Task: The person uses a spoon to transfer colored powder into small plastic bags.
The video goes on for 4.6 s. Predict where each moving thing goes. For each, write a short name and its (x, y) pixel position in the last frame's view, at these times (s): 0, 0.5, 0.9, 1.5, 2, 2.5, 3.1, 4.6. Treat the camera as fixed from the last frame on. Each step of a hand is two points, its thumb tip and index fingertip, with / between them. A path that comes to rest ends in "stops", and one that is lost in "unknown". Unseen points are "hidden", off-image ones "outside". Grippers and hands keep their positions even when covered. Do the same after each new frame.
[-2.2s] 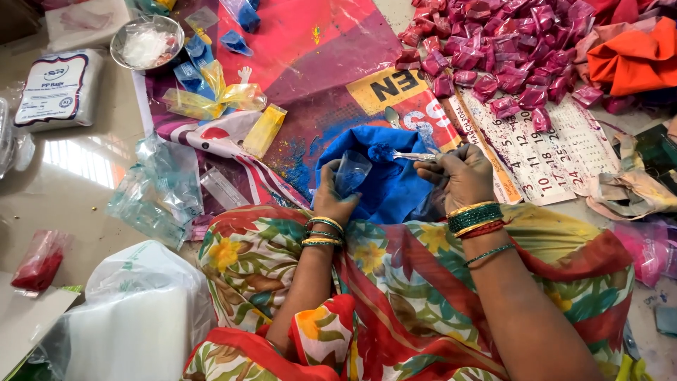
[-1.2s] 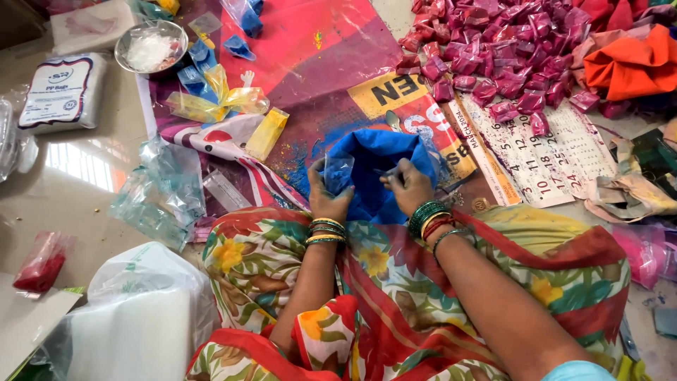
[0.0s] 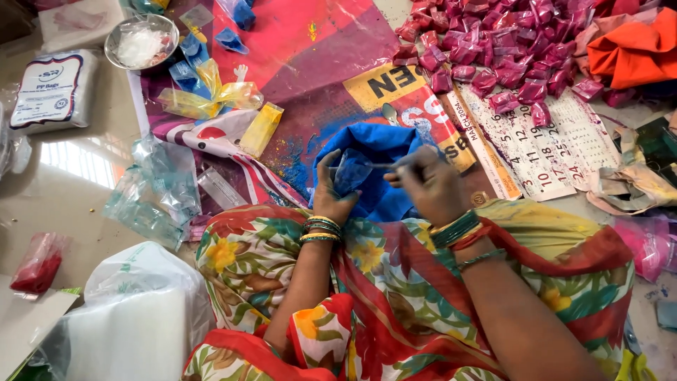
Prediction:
metal spoon: (379, 166) (394, 170) (386, 185) (414, 155) (377, 174) (373, 189) hidden (394, 191)
small clear bag of blue powder: (350, 173) (342, 170) (339, 171) (355, 174) (353, 174) (358, 175) (376, 185) (338, 175)
left hand: (360, 193)/(337, 151) (354, 187)/(327, 151) (352, 184)/(321, 151) (361, 195)/(337, 153) (363, 197)/(339, 152) (365, 195)/(337, 153) (354, 185)/(364, 184) (321, 167)/(351, 173)
right hand: (403, 168)/(401, 167) (413, 165)/(420, 167) (404, 178)/(412, 177) (449, 154)/(458, 152) (397, 183)/(401, 182) (380, 189)/(385, 161) (394, 197)/(386, 189) (402, 197)/(412, 186)

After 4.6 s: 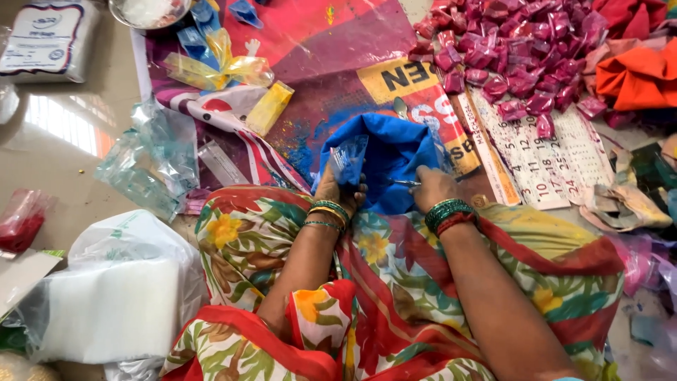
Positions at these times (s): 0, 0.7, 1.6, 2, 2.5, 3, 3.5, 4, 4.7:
metal spoon: (403, 183) (400, 172) (427, 154) (402, 161) (430, 148) (398, 182) (416, 161) (423, 152) (423, 144)
small clear bag of blue powder: (348, 161) (337, 165) (362, 165) (368, 165) (354, 157) (355, 156) (359, 158) (371, 164) (365, 156)
left hand: (333, 150)/(361, 160) (321, 153)/(339, 158) (332, 150)/(351, 159) (333, 150)/(355, 160) (325, 149)/(343, 159) (325, 147)/(342, 157) (327, 148)/(342, 158) (338, 148)/(354, 159) (336, 150)/(347, 155)
right hand: (410, 190)/(420, 180) (407, 165)/(415, 170) (460, 144)/(472, 150) (412, 160)/(418, 166) (444, 147)/(450, 153) (404, 171)/(415, 175) (448, 153)/(456, 155) (454, 143)/(466, 152) (446, 150)/(451, 154)

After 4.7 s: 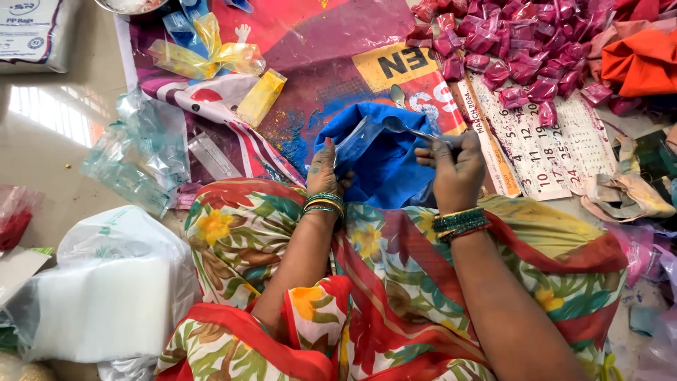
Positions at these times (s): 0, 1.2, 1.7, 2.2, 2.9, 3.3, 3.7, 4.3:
metal spoon: (415, 132) hidden hidden hidden (400, 180) stops
small clear bag of blue powder: (355, 146) (379, 156) (369, 167) (377, 161) (327, 72) outside outside outside
left hand: (326, 140)/(337, 145) (356, 152)/(361, 139) (360, 159)/(365, 158) (350, 150)/(367, 153) (300, 157)/(305, 154) (314, 149)/(309, 146) (315, 144)/(316, 143) (285, 130)/(267, 127)
right hand: (438, 139)/(444, 142) (389, 172)/(394, 168) (395, 180)/(388, 173) (396, 172)/(387, 162) (348, 59)/(351, 64) outside (372, 125)/(367, 117) (422, 165)/(417, 157)

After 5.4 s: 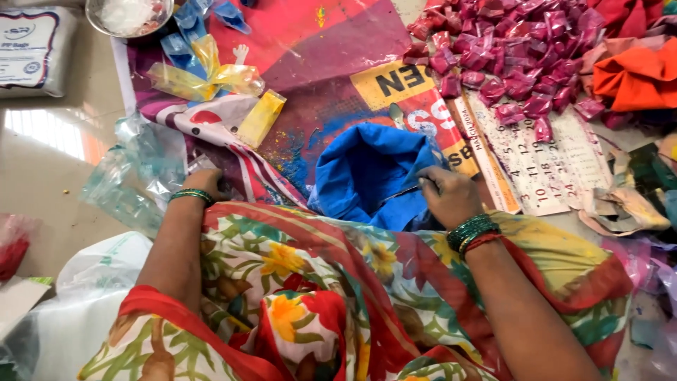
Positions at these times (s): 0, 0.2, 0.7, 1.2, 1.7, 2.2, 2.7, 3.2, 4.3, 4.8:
metal spoon: (402, 193) (402, 193) (402, 193) (402, 193) (402, 193) (402, 193) (402, 193) hidden (390, 187) (396, 160)
small clear plastic bag: (203, 164) (204, 164) (338, 192) (376, 206) (380, 199) (376, 207) (381, 211) (374, 209) (348, 175) (345, 171)
left hand: (226, 198)/(219, 179) (223, 188)/(224, 178) (335, 183)/(333, 187) (365, 186)/(359, 187) (373, 191)/(377, 186) (372, 197)/(376, 192) (374, 208)/(374, 198) (377, 247)/(372, 173) (358, 186)/(341, 152) (354, 184)/(335, 151)
right hand: (419, 181)/(419, 175) (417, 173)/(417, 167) (392, 190)/(381, 166) (390, 207)/(390, 197) (388, 196)/(384, 188) (387, 199)/(386, 193) (387, 241)/(390, 210) (387, 236)/(362, 220) (400, 169)/(415, 172) (398, 156)/(402, 156)

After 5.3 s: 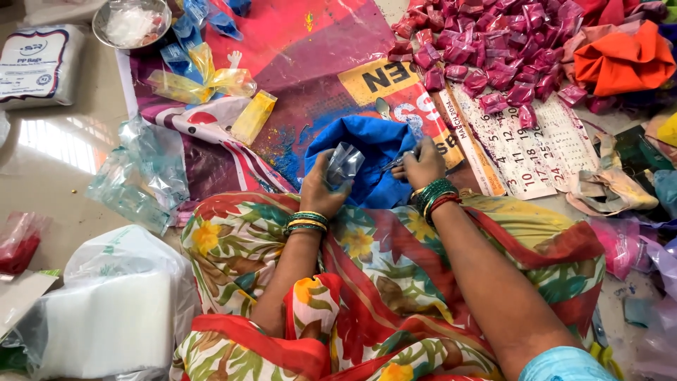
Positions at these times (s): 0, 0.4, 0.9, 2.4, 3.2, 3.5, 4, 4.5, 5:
metal spoon: (392, 167) (403, 147) (366, 156) (401, 157) (365, 161) (373, 155) (389, 176) stops
small clear plastic bag: (344, 165) (342, 164) (341, 165) (339, 163) (344, 168) (345, 167) (345, 166) (361, 179) (365, 170)
left hand: (352, 182)/(336, 150) (350, 184)/(334, 152) (351, 185)/(332, 150) (350, 182)/(330, 151) (357, 190)/(339, 148) (358, 190)/(339, 147) (361, 187)/(334, 142) (368, 199)/(354, 150) (365, 198)/(358, 168)
right hand: (406, 152)/(414, 152) (430, 136)/(438, 137) (394, 145)/(397, 147) (420, 142)/(426, 142) (384, 154)/(384, 152) (391, 157)/(387, 154) (404, 159)/(420, 156) (377, 170)/(379, 174) (388, 150)/(392, 148)

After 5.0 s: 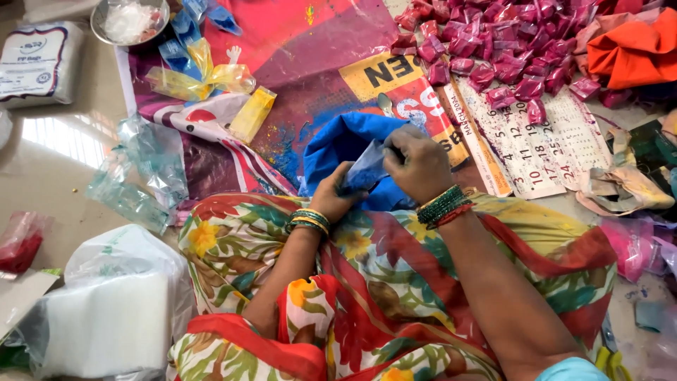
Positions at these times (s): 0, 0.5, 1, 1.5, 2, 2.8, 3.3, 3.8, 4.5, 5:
metal spoon: (391, 173) (391, 173) (391, 173) (391, 173) (391, 173) (391, 173) (386, 175) (391, 167) (394, 164) (417, 140)
small clear plastic bag: (366, 168) (372, 179) (372, 173) (365, 170) (365, 178) (353, 163) (331, 155) (336, 162) (336, 162) (348, 167)
left hand: (366, 197)/(359, 166) (369, 206)/(372, 173) (363, 206)/(362, 163) (358, 199)/(360, 162) (364, 203)/(349, 148) (355, 188)/(342, 153) (349, 181)/(325, 153) (352, 184)/(329, 155) (351, 186)/(319, 145) (355, 191)/(331, 145)
right hand: (389, 148)/(392, 146) (391, 162)/(386, 153) (397, 172)/(375, 169) (377, 176)/(381, 160) (384, 192)/(393, 189) (407, 139)/(400, 137) (398, 163)/(413, 162) (400, 157)/(407, 154) (416, 152)/(422, 149) (452, 129)/(462, 127)

